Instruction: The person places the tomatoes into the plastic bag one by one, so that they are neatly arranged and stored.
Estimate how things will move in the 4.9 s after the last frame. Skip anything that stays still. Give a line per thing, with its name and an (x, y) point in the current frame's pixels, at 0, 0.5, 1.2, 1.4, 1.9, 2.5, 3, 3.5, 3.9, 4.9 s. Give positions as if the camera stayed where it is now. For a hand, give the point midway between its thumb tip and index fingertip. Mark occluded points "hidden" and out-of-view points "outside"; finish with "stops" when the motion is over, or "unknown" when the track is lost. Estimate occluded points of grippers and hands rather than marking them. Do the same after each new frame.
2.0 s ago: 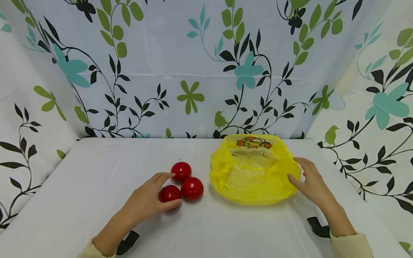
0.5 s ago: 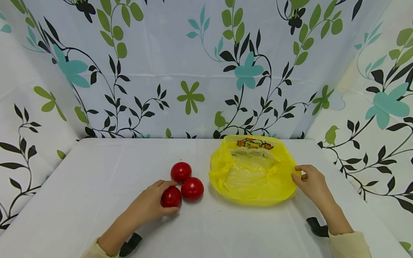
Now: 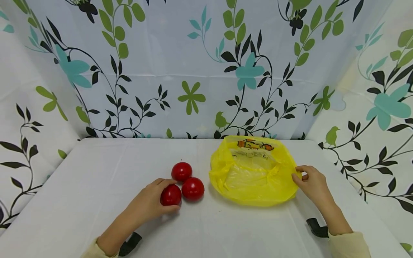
red tomato: (170, 196) (170, 195) (173, 194) (174, 194) (177, 191) (179, 190) (183, 188) (188, 189) (193, 189) (206, 187)
left hand: (175, 195) (174, 194) (179, 192) (180, 191) (182, 189) (183, 189) (186, 187) (192, 187) (196, 189) (210, 186)

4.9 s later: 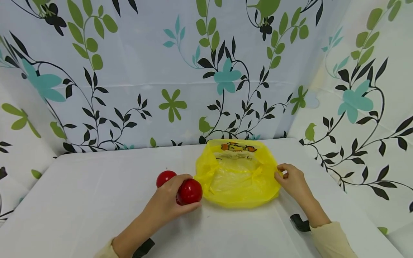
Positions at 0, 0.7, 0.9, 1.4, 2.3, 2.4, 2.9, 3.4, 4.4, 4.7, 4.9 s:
red tomato: (190, 192) (202, 188) (206, 187) (209, 183) (216, 181) (217, 182) (222, 182) (226, 181) (227, 184) (226, 187) (226, 187)
left hand: (193, 191) (206, 188) (209, 187) (212, 182) (219, 180) (221, 181) (225, 181) (229, 180) (228, 184) (228, 186) (227, 187)

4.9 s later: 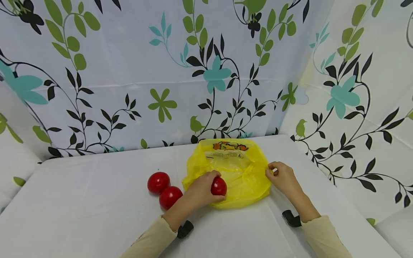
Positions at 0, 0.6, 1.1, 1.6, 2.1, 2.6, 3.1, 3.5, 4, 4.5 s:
left hand: (220, 186) (219, 187) (219, 186) (219, 184) (217, 184) (211, 187) (202, 188) (189, 184) (171, 180) (157, 177)

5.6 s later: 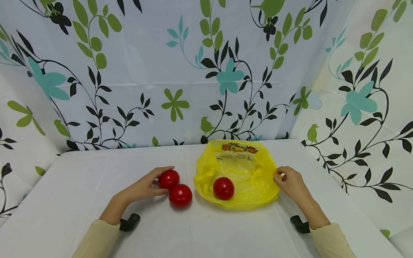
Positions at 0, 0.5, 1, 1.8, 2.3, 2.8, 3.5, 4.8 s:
red tomato: (168, 180) (168, 179) (167, 178) (164, 172) (163, 170) (166, 169) (174, 170) (200, 179)
left hand: (168, 180) (168, 180) (167, 177) (164, 172) (164, 169) (167, 168) (174, 170) (200, 180)

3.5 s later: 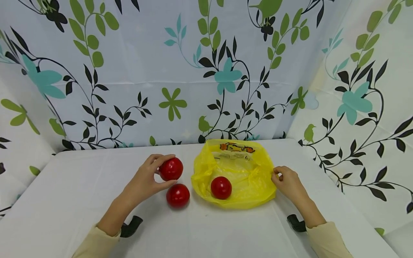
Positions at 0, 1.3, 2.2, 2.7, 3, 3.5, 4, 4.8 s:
red tomato: (171, 169) (196, 178) (208, 181) (214, 181) (218, 181) (223, 183) (234, 184) (240, 188)
left hand: (171, 169) (198, 179) (209, 182) (215, 183) (219, 183) (224, 184) (235, 187) (241, 188)

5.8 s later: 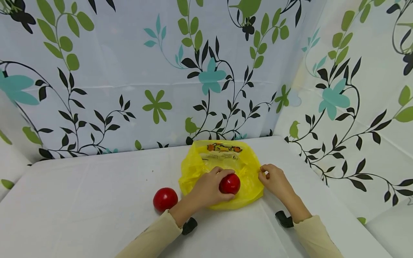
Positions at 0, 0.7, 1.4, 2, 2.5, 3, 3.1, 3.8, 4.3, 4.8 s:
left hand: (231, 184) (228, 186) (228, 186) (226, 181) (225, 179) (221, 182) (218, 182) (199, 181) (181, 185) (171, 192)

